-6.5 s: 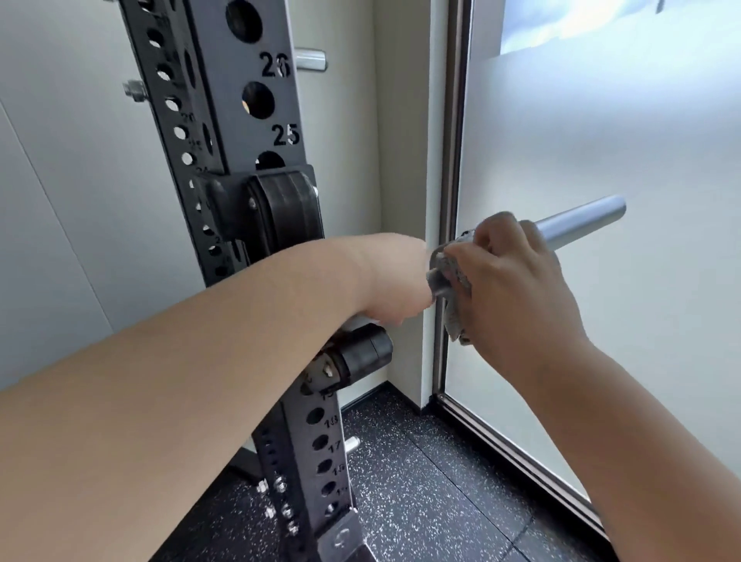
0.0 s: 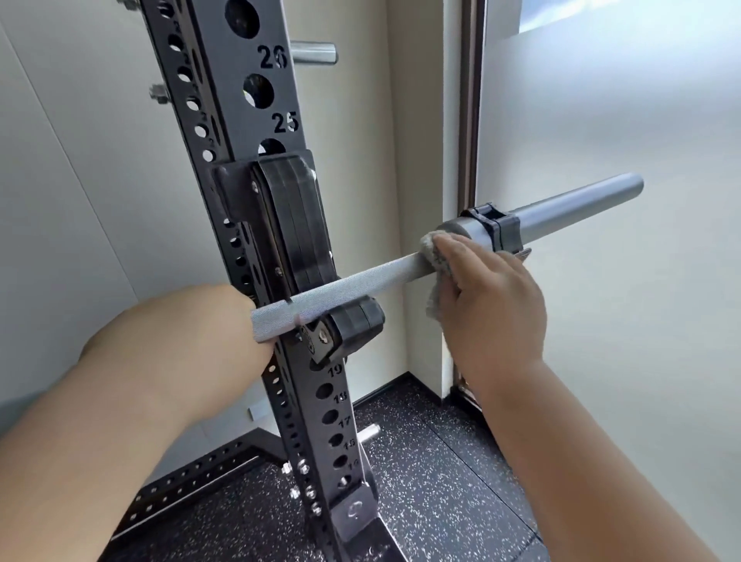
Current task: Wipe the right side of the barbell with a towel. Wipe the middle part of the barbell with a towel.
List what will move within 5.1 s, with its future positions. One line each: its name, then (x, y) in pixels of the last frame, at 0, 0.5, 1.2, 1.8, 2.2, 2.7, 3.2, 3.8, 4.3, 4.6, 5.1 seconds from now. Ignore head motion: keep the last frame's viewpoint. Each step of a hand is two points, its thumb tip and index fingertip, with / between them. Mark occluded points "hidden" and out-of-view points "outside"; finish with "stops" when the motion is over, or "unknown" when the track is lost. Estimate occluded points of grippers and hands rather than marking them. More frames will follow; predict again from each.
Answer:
small grey towel: (437, 267) (393, 275) (308, 291) (194, 323) (101, 380) outside (80, 438) outside outside outside outside

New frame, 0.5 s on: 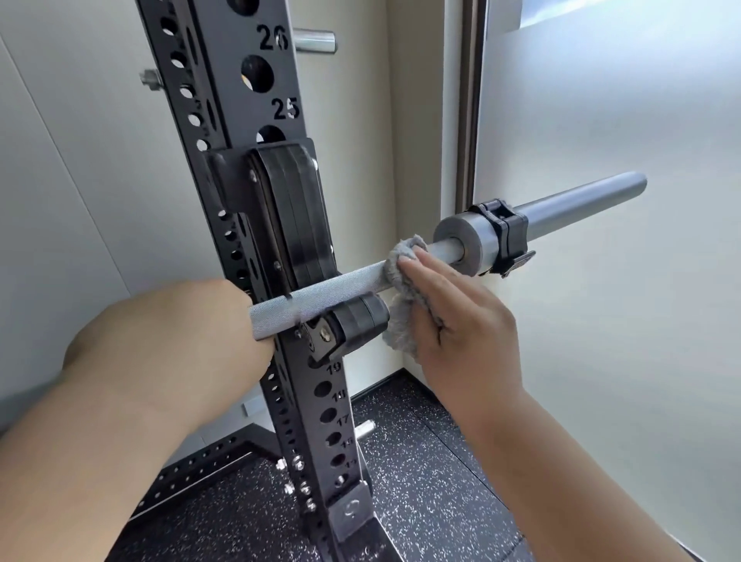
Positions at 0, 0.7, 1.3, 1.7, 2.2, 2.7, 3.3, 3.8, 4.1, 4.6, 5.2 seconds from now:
small grey towel: (397, 271) (310, 287) (189, 319) (88, 379) outside (65, 441) outside outside outside outside outside

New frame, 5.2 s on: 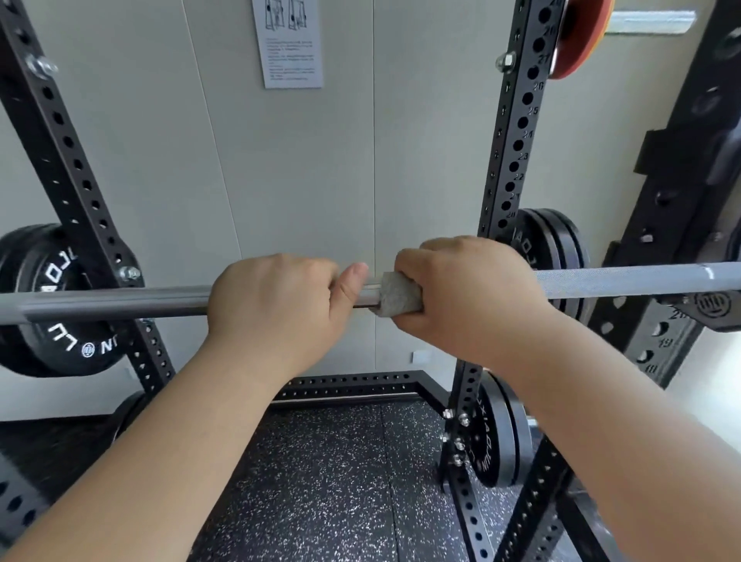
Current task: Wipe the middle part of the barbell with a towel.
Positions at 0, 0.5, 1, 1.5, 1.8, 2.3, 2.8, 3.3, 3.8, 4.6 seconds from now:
small grey towel: (399, 294) (390, 294) (379, 292) (341, 294) (302, 298) (254, 300) (229, 299) (224, 300) (202, 299) (218, 299)
left hand: (357, 258)/(310, 306) (340, 255)/(313, 302) (339, 266)/(319, 296) (258, 277)/(208, 305) (210, 271)/(194, 301) (151, 268)/(115, 311) (161, 266)/(114, 307) (149, 261)/(113, 303) (158, 257)/(136, 296) (135, 263)/(123, 303)
right hand: (392, 303)/(422, 290) (384, 299)/(419, 290) (374, 291)/(411, 291) (329, 287)/(372, 296) (299, 293)/(326, 293) (231, 294)/(277, 302) (217, 290)/(256, 295) (193, 302)/(253, 292) (148, 283)/(255, 295) (227, 256)/(264, 297)

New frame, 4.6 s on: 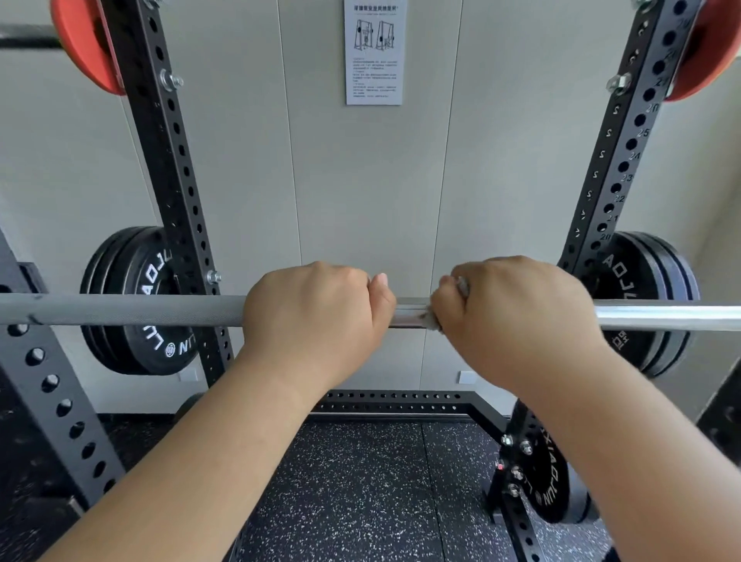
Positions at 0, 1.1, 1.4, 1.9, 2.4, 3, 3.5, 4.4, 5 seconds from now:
small grey towel: (435, 313) (378, 335) (402, 338) (373, 315) (345, 337) (374, 303) (338, 336) (320, 335) (303, 336)
left hand: (382, 273)/(339, 312) (300, 277)/(255, 317) (277, 273)/(259, 314) (274, 276)/(261, 309) (285, 276)/(261, 315) (281, 275)/(267, 319) (282, 275)/(268, 315) (275, 278)/(270, 309) (240, 276)/(208, 318)
right hand: (455, 269)/(485, 313) (386, 293)/(422, 316) (368, 323)/(436, 309) (395, 275)/(425, 313) (353, 304)/(378, 302) (372, 254)/(402, 277) (330, 302)/(381, 317) (331, 288)/(376, 313) (307, 298)/(353, 316)

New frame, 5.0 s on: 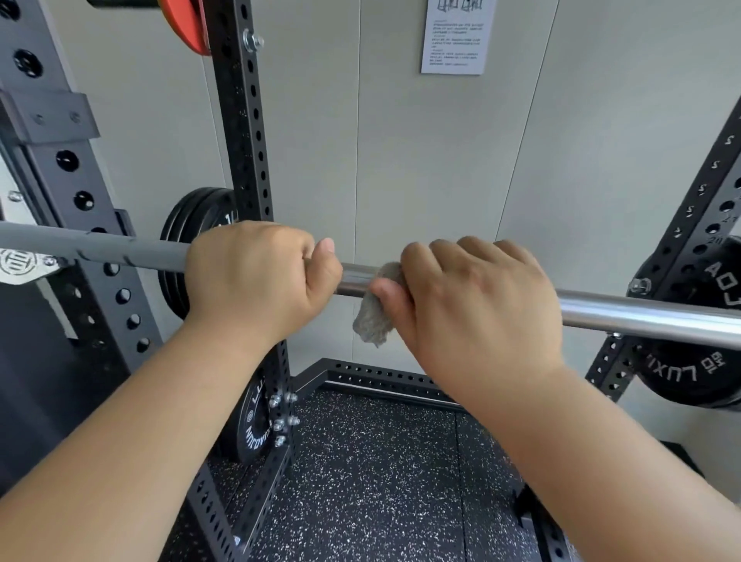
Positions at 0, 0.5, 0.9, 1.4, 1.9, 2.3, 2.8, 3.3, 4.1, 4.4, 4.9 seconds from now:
small grey towel: (376, 307) (409, 305) (435, 308) (436, 318) (394, 320) (335, 304) (316, 298) (354, 298) (292, 285) (286, 283) (252, 263)
left hand: (316, 238)/(280, 277) (318, 240)/(287, 285) (333, 230)/(299, 283) (314, 238)/(311, 275) (327, 238)/(315, 279) (316, 227)/(257, 264) (271, 226)/(251, 265) (269, 231)/(248, 269) (270, 239)/(260, 268) (262, 223)/(251, 259) (135, 212)/(110, 246)
right hand: (385, 268)/(431, 293) (429, 242)/(488, 291) (455, 253)/(515, 299) (451, 269)/(494, 296) (410, 274)/(440, 294) (357, 260)/(386, 284) (330, 257)/(361, 278) (363, 268)/(399, 272) (318, 270)/(339, 276) (294, 256)/(329, 272) (239, 241)/(306, 277)

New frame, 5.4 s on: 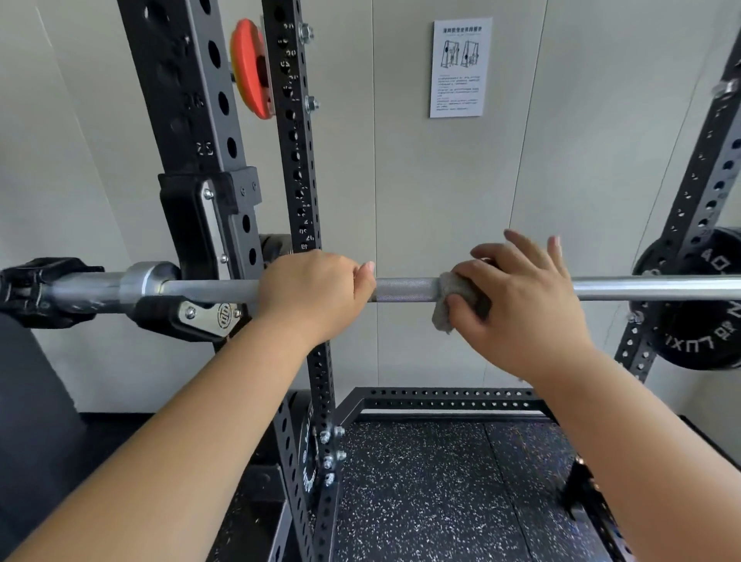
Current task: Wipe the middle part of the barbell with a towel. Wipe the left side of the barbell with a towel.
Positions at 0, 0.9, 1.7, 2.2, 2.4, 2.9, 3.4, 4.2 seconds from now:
small grey towel: (454, 299) (427, 296) (369, 301) (281, 301) (256, 296) (223, 298) (220, 296) (214, 291)
left hand: (365, 258)/(340, 288) (364, 253)/(339, 287) (319, 250)/(305, 277) (116, 245)/(127, 270) (117, 255)/(135, 278) (123, 262)/(138, 279) (122, 261)/(134, 281) (116, 262)/(130, 283)
right hand: (454, 295)/(459, 281) (438, 295)/(443, 286) (372, 283)/(391, 284) (285, 285)/(312, 290) (260, 269)/(289, 284) (224, 272)/(262, 287) (220, 285)/(190, 271) (240, 304)/(209, 290)

